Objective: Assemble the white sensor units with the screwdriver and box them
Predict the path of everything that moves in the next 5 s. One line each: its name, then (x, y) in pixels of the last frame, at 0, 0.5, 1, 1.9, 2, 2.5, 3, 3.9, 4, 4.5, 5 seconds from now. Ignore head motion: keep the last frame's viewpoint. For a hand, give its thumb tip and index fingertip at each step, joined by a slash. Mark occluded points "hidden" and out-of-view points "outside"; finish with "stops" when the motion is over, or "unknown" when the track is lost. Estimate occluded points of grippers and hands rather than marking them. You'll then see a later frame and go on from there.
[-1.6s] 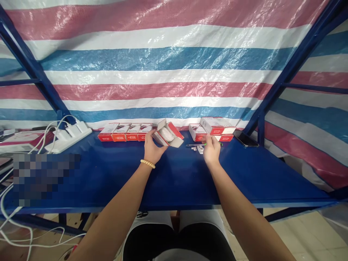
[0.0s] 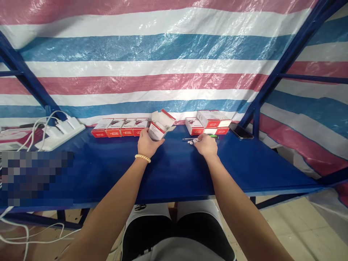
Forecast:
red and white cardboard box: (161, 125) (168, 134) (175, 140) (164, 126) (163, 127) (165, 132) (169, 137) (178, 138) (178, 138) (176, 140) (175, 142)
small white accessory packet: (195, 141) (184, 135) hidden hidden hidden hidden hidden hidden hidden hidden hidden
small white plastic piece: (190, 142) hidden hidden (190, 142) (190, 142) (190, 144) (188, 134) (189, 131) hidden hidden hidden
left hand: (163, 139)/(150, 129) (163, 142)/(160, 127) (174, 149)/(170, 132) (168, 140)/(157, 130) (169, 140)/(157, 131) (172, 143)/(159, 131) (173, 147)/(164, 137) (181, 152)/(175, 141) (181, 152)/(176, 140) (175, 148)/(164, 128) (174, 148)/(173, 132)
right hand: (194, 143)/(197, 139) (184, 137)/(186, 132) (183, 137)/(182, 135) (191, 141)/(190, 137) (190, 142)/(190, 139) (190, 142)/(189, 142) (190, 130)/(190, 132) (189, 132)/(189, 129) (188, 133)/(187, 129) (184, 137)/(188, 124) (184, 138)/(179, 131)

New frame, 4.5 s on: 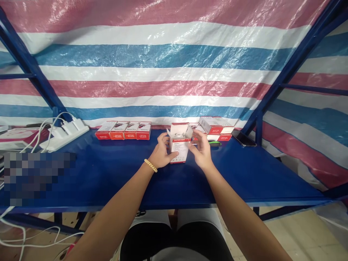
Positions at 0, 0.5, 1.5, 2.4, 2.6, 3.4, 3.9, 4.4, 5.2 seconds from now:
red and white cardboard box: (179, 145) (179, 147) (180, 149) (179, 148) (173, 140) (178, 142) (178, 144) (181, 155) (179, 156)
left hand: (178, 153)/(168, 132) (177, 153)/(176, 137) (176, 149)/(175, 133) (175, 147)/(175, 136) (170, 143)/(169, 135) (181, 159)/(170, 138) (169, 158)/(172, 139) (169, 158)/(176, 141) (167, 155)/(170, 139)
right hand: (188, 142)/(192, 130) (188, 143)/(183, 137) (189, 140)/(189, 134) (183, 146)/(189, 130) (181, 147)/(186, 130) (183, 142)/(186, 133) (181, 153)/(191, 146) (184, 170)/(196, 169) (179, 171)/(191, 168)

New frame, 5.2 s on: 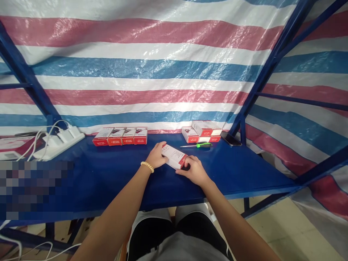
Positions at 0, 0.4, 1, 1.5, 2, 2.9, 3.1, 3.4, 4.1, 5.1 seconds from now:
red and white cardboard box: (175, 157) (174, 157) (178, 157) (188, 131) (191, 128) stops
red and white cardboard box: (141, 136) (141, 136) (141, 136) (141, 136) (141, 136) (141, 136) (141, 136) (141, 134) (143, 136) (152, 141)
left hand: (164, 157)/(167, 142) (165, 158)/(167, 143) (167, 156)/(166, 142) (164, 153)/(163, 143) (163, 155)/(163, 146) (152, 150)/(141, 139) (152, 147)/(136, 136) (147, 145)/(135, 137) (151, 141)/(133, 139) (153, 140)/(138, 130)
right hand: (177, 171)/(187, 168) (177, 170)/(186, 167) (181, 165)/(192, 168) (185, 134)/(192, 137) (195, 89)/(204, 75) (194, 147)/(195, 143) (194, 147)/(195, 145) (196, 147)/(195, 145) (196, 149)/(196, 145) (196, 149)/(198, 143)

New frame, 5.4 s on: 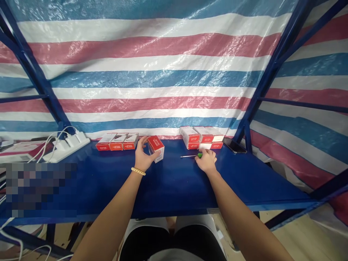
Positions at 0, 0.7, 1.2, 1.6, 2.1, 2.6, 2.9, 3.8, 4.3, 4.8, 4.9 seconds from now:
red and white cardboard box: (156, 148) (167, 156) (169, 156) (169, 154) (169, 158) (168, 156) (170, 154) (169, 156) (165, 143) (162, 152) (166, 154)
small white accessory packet: hidden hidden hidden hidden hidden hidden hidden (179, 156) (185, 158) (190, 159) (191, 159)
left hand: (160, 151)/(147, 136) (175, 165)/(177, 150) (174, 163)/(175, 152) (174, 161)/(174, 151) (178, 165)/(181, 151) (179, 162)/(178, 147) (176, 163)/(169, 141) (179, 163)/(177, 147) (167, 153)/(156, 139) (171, 160)/(173, 146) (173, 162)/(178, 149)
right hand: (197, 156)/(198, 149) (176, 164)/(177, 155) (181, 161)/(179, 156) (188, 151)/(184, 154) (185, 153)/(180, 152) (180, 162)/(176, 150) (176, 163)/(175, 151) (180, 157)/(178, 152) (188, 153)/(189, 157) (180, 159)/(178, 159) (178, 159)/(177, 159)

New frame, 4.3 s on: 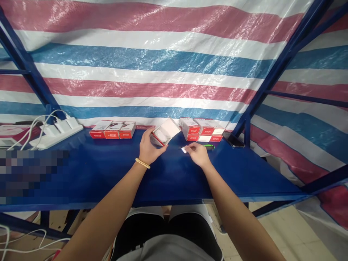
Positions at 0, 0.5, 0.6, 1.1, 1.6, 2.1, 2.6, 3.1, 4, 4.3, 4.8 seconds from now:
red and white cardboard box: (164, 133) (161, 143) (165, 145) (165, 148) (161, 145) (141, 134) stops
white sensor unit: (162, 136) hidden hidden hidden (179, 141) (193, 140) (187, 145) (184, 146) (176, 141) (180, 145) (176, 150)
clear plastic bag: hidden hidden hidden hidden (180, 141) (190, 141) (184, 146) (182, 147) (177, 141) (180, 144) (176, 150)
small white accessory packet: (184, 149) (189, 150) (190, 151) (196, 152) stops
left hand: (166, 144)/(155, 128) (169, 151)/(173, 137) (172, 154)/(178, 140) (175, 155)/(176, 138) (173, 152)/(169, 133) (136, 128)/(116, 126) (109, 132)/(100, 132) (115, 130)/(114, 130) (172, 153)/(168, 143) (181, 159)/(176, 145) (182, 149)/(179, 145)
right hand: (187, 145)/(188, 148) (179, 150)/(177, 150) (177, 150)/(176, 151) (178, 150)/(175, 150) (189, 141)/(190, 144) (206, 135)/(209, 140) (197, 136)/(200, 141) (195, 136)/(197, 141) (185, 140)/(185, 138) (186, 139)/(187, 139) (182, 142)/(184, 142)

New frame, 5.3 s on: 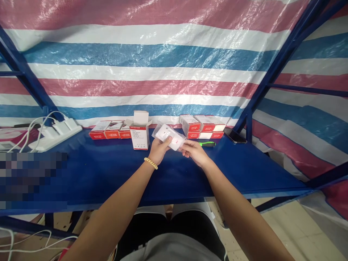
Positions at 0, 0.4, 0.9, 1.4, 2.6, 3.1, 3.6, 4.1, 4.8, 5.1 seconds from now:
white sensor unit: (170, 138) (176, 140) (187, 137) (201, 128) (177, 143) (175, 142) (169, 138) (165, 137) (173, 143) (173, 141)
clear plastic bag: (169, 137) (172, 138) (167, 134) (173, 153) (172, 158) stops
left hand: (172, 136)/(171, 132) (166, 131)/(174, 133) (161, 129)/(166, 131) (166, 137)/(156, 133) (179, 153)/(174, 138) (169, 149)/(171, 134) (159, 143)/(166, 130) (154, 141)/(161, 129) (164, 148)/(169, 134) (163, 146)/(169, 134)
right hand: (179, 145)/(178, 145) (182, 142)/(181, 143) (197, 132)/(194, 134) (204, 130)/(204, 130) (176, 147)/(177, 152) (186, 140)/(186, 143) (220, 135)/(221, 139) (226, 137)/(225, 140) (220, 137)/(230, 139) (221, 138)/(229, 140)

